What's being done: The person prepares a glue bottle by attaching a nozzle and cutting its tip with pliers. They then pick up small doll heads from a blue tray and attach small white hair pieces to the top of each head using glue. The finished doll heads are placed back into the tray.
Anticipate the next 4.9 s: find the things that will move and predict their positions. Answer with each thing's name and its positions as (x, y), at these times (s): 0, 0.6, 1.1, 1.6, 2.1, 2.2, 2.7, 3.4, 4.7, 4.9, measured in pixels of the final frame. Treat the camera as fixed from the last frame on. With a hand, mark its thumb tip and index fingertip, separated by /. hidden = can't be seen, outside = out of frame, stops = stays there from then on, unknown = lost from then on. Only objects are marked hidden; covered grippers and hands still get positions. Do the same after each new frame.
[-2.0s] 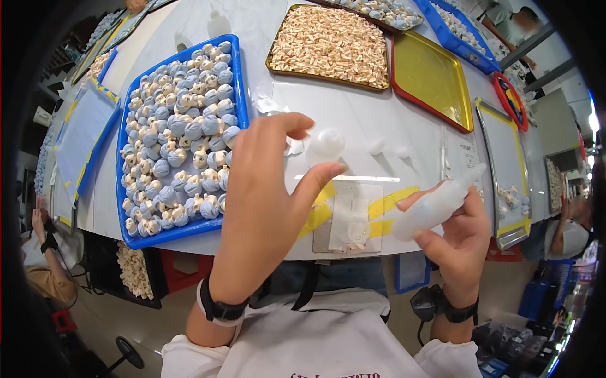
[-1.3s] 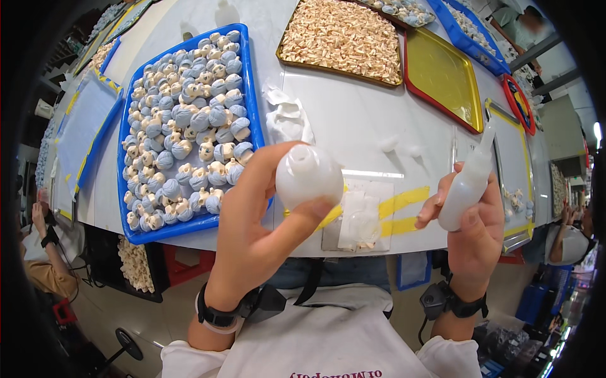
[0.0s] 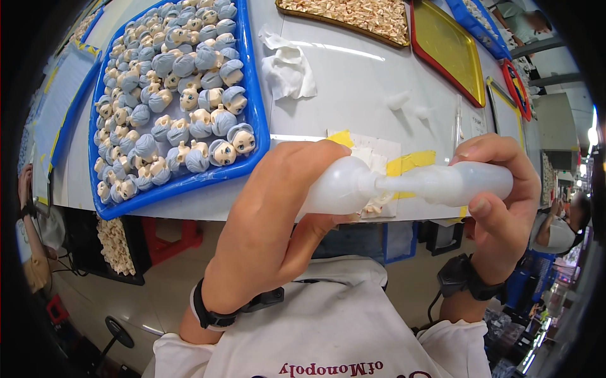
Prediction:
large translucent glue bottle: (339, 187) (343, 181) (348, 184) (347, 184) (346, 183) (346, 183) (343, 182) (326, 149) (350, 96) (353, 97)
small translucent bottle with long spout: (459, 183) (479, 169) (484, 171) (485, 171) (484, 170) (485, 171) (469, 175) (477, 146) (443, 130) (453, 135)
right hand: (480, 202)/(467, 155) (492, 193)/(485, 128) (503, 184)/(488, 131) (502, 190)/(491, 129) (501, 186)/(491, 127) (499, 187)/(490, 130) (505, 187)/(477, 142) (492, 163)/(473, 119) (438, 142)/(445, 116) (450, 150)/(455, 122)

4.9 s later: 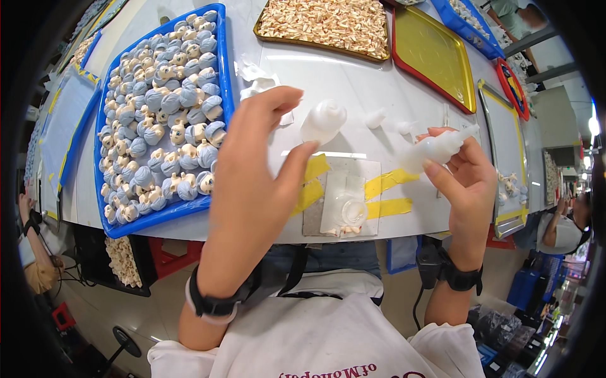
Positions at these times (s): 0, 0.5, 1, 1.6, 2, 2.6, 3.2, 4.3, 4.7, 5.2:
small translucent bottle with long spout: (433, 150) (398, 218) (274, 192) (276, 200) (306, 213) (318, 235) (320, 230) (243, 193) outside outside
translucent bottle cap: (375, 119) (375, 119) (375, 119) (380, 120) (367, 178) (370, 231) (359, 227) (244, 176) outside outside
left hand: (305, 140)/(297, 105) (372, 281)/(363, 199) (273, 240)/(266, 193) (262, 233)/(264, 198) (287, 245)/(283, 209) (307, 267)/(298, 223) (312, 261)/(299, 215) (236, 216)/(192, 172) (191, 176)/(162, 136) (189, 181)/(178, 145)
right hand: (430, 166)/(435, 136) (392, 267)/(407, 189) (422, 141)/(425, 121) (393, 118)/(391, 109) (398, 191)/(386, 156) (357, 270)/(385, 202) (363, 247)/(397, 205) (235, 195)/(268, 141) outside outside

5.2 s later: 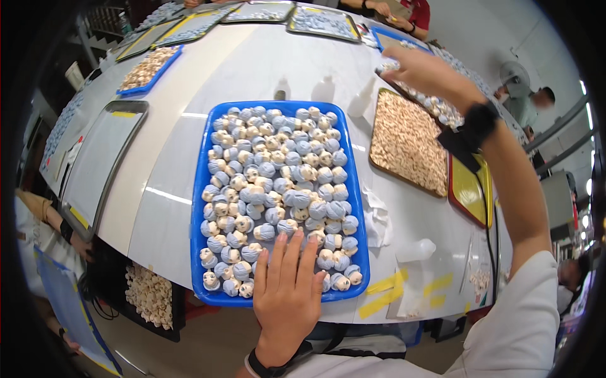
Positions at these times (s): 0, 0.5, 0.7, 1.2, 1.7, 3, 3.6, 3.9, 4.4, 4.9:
large translucent glue bottle: (415, 250) (415, 250) (415, 250) (412, 246) (426, 252) (435, 281) (440, 293) (444, 303) (444, 319) (448, 327)
pointed glue nozzle: (455, 250) (455, 250) (457, 251) (459, 250) (468, 256) (486, 282) (490, 298) hidden hidden hidden
left hand: (315, 273)/(311, 243) (364, 280)/(364, 247) (402, 269)/(398, 234) (412, 259)/(410, 233) (428, 264)/(427, 239) (432, 294)/(439, 262) (439, 308)/(446, 275) (446, 323)/(449, 286) (452, 339)/(456, 300) (450, 347)/(456, 304)
right hand: (391, 75)/(390, 58) (467, 266)/(471, 248) (450, 255)/(452, 241) (445, 246)/(445, 237) (453, 253)/(454, 244) (453, 295)/(465, 270) (463, 304)/(469, 279) (462, 316)/(472, 288) (460, 326)/(474, 296) (466, 333)/(479, 298)

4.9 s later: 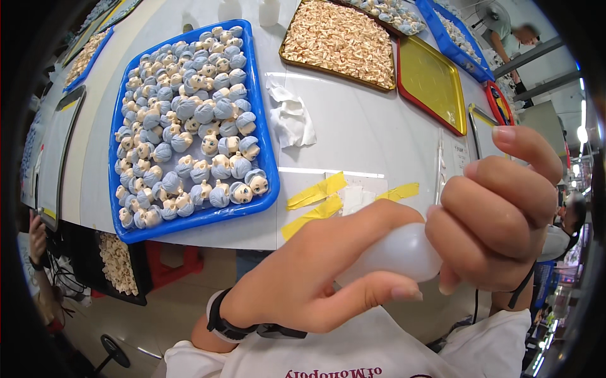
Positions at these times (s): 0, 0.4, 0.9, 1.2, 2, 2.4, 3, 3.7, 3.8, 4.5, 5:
large translucent glue bottle: (396, 256) (403, 224) (402, 240) (410, 225) (375, 217) (422, 225) (468, 189) (475, 187) (460, 191) (445, 193) (453, 178)
pointed glue nozzle: hidden hidden hidden hidden (413, 189) (486, 197) (506, 175) (512, 173) (490, 180) (473, 180) (483, 167)
left hand: (402, 292)/(406, 216) (393, 245)/(400, 188) (405, 273)/(410, 202) (387, 241)/(403, 188) (388, 245)/(376, 163) (393, 263)/(372, 153) (265, 222)/(268, 200) (254, 225)/(269, 216) (255, 226)/(270, 217) (269, 232)/(287, 224) (272, 235)/(290, 226)
right hand: (421, 269)/(441, 201) (421, 238)/(441, 194) (422, 264)/(445, 202) (430, 243)/(451, 193) (448, 230)/(451, 157) (429, 259)/(428, 183) (480, 196)/(480, 160) (480, 189)/(485, 164) (478, 189)/(485, 164) (458, 192)/(465, 166) (462, 177)/(465, 157)

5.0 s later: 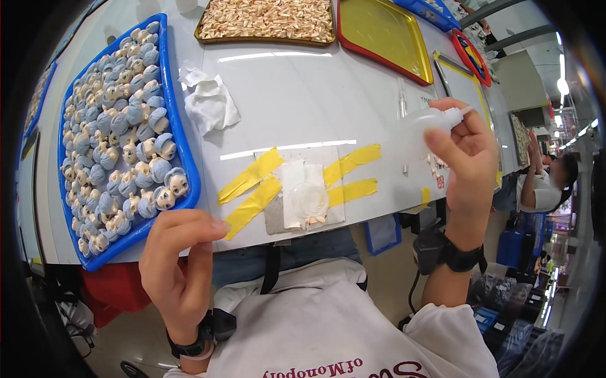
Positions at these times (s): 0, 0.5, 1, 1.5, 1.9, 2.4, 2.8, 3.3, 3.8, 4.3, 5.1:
large translucent glue bottle: (419, 132) (438, 137) (448, 136) (410, 134) (471, 151) (426, 163) (361, 236) (348, 267) (344, 263) (324, 300) (301, 306)
pointed glue nozzle: (457, 114) (469, 113) (474, 116) (450, 119) (517, 137) (477, 144) (440, 198) (412, 259) hidden hidden hidden
left hand: (204, 238)/(214, 228) (210, 243)/(224, 234) (208, 246)/(223, 237) (217, 250)/(235, 239) (217, 248)/(235, 237) (229, 260)/(252, 249) (354, 307)/(327, 199) (341, 307)/(340, 245) (343, 296)/(336, 241) (344, 328)/(348, 282) (319, 332)/(331, 294)
right hand: (432, 129)/(433, 105) (455, 119)/(454, 100) (457, 131)/(451, 102) (424, 130)/(429, 105) (457, 169)/(460, 121) (417, 180)/(431, 132) (396, 285)/(401, 173) (411, 302)/(411, 236) (379, 269)/(393, 221) (387, 324)/(378, 299) (390, 98)/(400, 104)

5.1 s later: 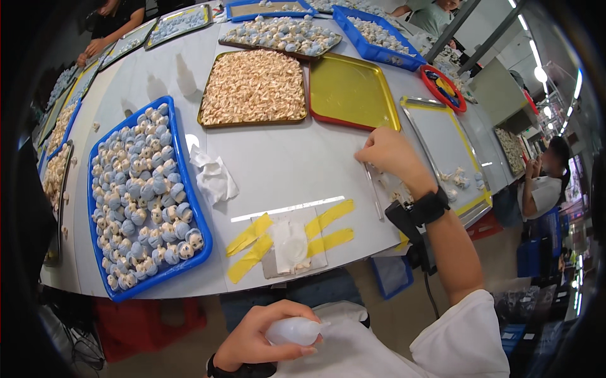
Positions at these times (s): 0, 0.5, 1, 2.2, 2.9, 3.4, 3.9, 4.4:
large translucent glue bottle: (292, 332) (300, 328) (334, 303) (362, 304) (364, 300) (366, 295) stops
blue-handled cutting pliers: (443, 88) (443, 88) (443, 88) (447, 263) (469, 284) (423, 299) (419, 296) (409, 303)
left hand: (309, 353)/(316, 322) (318, 349)/(321, 317) (354, 322)/(350, 286) (381, 320)/(375, 293) (377, 313)/(376, 291) (374, 310)/(376, 290) (378, 306)/(380, 286) (379, 306)/(380, 288)
right hand: (362, 155)/(373, 159) (363, 154)/(369, 159) (456, 100)/(462, 104) (471, 275)/(451, 279) (444, 304)/(454, 272) (413, 307)/(422, 282) (408, 305)/(421, 282) (403, 320)/(409, 293)

